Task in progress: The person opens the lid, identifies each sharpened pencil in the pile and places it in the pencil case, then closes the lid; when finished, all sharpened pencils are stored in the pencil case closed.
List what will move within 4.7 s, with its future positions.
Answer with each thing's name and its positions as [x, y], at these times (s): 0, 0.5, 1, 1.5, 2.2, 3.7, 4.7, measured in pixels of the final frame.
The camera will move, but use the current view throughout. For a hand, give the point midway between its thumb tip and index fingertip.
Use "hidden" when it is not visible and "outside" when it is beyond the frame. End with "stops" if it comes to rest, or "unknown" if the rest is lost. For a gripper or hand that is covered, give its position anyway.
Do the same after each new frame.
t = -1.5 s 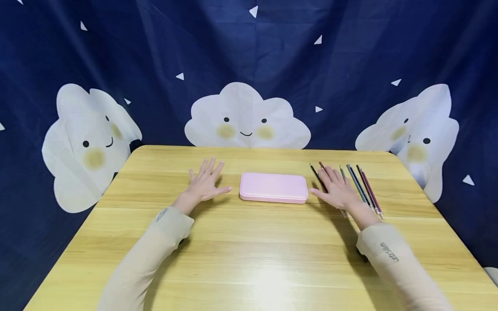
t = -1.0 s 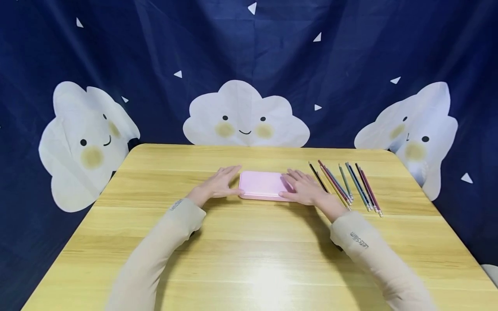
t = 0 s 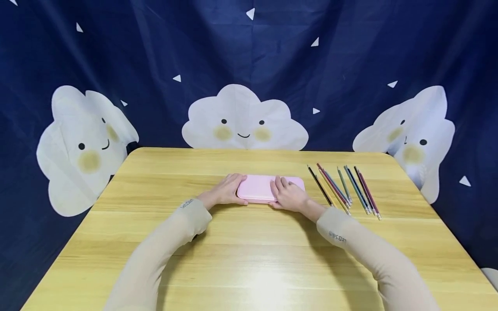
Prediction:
right hand: [269, 192] [269, 194] [268, 194] [268, 193] [275, 193] [297, 164] [297, 189]

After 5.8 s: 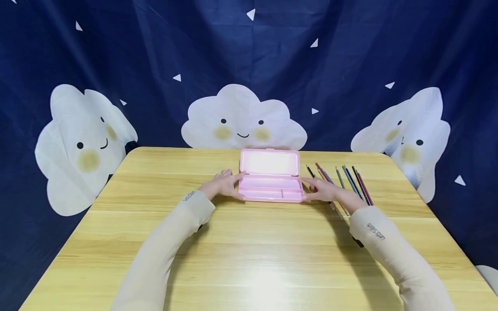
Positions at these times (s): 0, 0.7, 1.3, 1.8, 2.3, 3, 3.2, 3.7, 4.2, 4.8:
red pencil: [366, 191] [366, 191] [366, 191] [366, 191] [366, 190] [339, 174] [332, 174] [313, 173] [290, 177] [274, 182]
right hand: [301, 188] [343, 178] [365, 187] unknown

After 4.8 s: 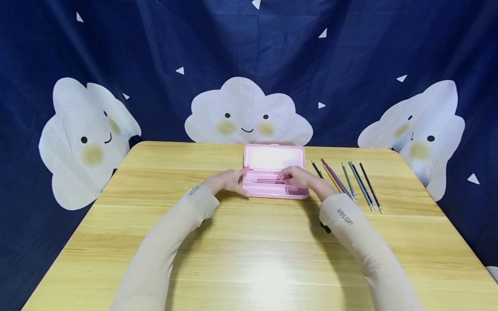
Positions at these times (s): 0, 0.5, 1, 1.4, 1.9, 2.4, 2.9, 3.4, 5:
right hand: [281, 181] [277, 182] [272, 183] [276, 183] [287, 181] [310, 179] [330, 179] [351, 178] unknown

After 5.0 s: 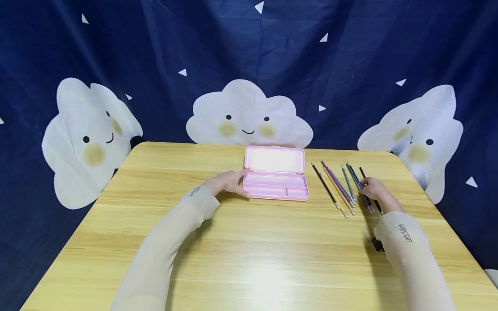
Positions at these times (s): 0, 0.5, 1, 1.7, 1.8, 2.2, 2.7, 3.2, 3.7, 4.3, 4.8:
dark blue pencil: hidden [355, 179] [344, 179] [319, 177] [316, 177] [302, 179] [292, 178] [282, 181] [277, 182] stops

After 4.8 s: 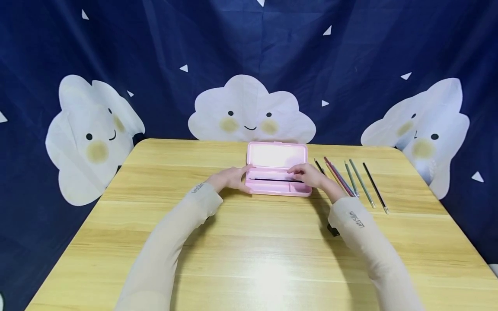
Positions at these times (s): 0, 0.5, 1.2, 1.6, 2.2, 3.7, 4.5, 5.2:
teal green pencil: [352, 178] [352, 178] [352, 178] [352, 178] [352, 178] [348, 178] [319, 172] [292, 174]
right hand: [290, 175] [304, 174] [327, 174] [338, 177] [348, 181] [351, 182] [324, 177] [298, 176]

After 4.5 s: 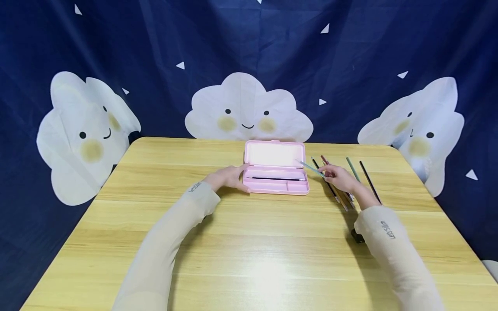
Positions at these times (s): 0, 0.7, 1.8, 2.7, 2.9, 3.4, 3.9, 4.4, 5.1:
teal green pencil: [317, 171] [290, 173] [275, 176] stops
right hand: [321, 175] [296, 174] [281, 176] [303, 173] [313, 173] [335, 178] stops

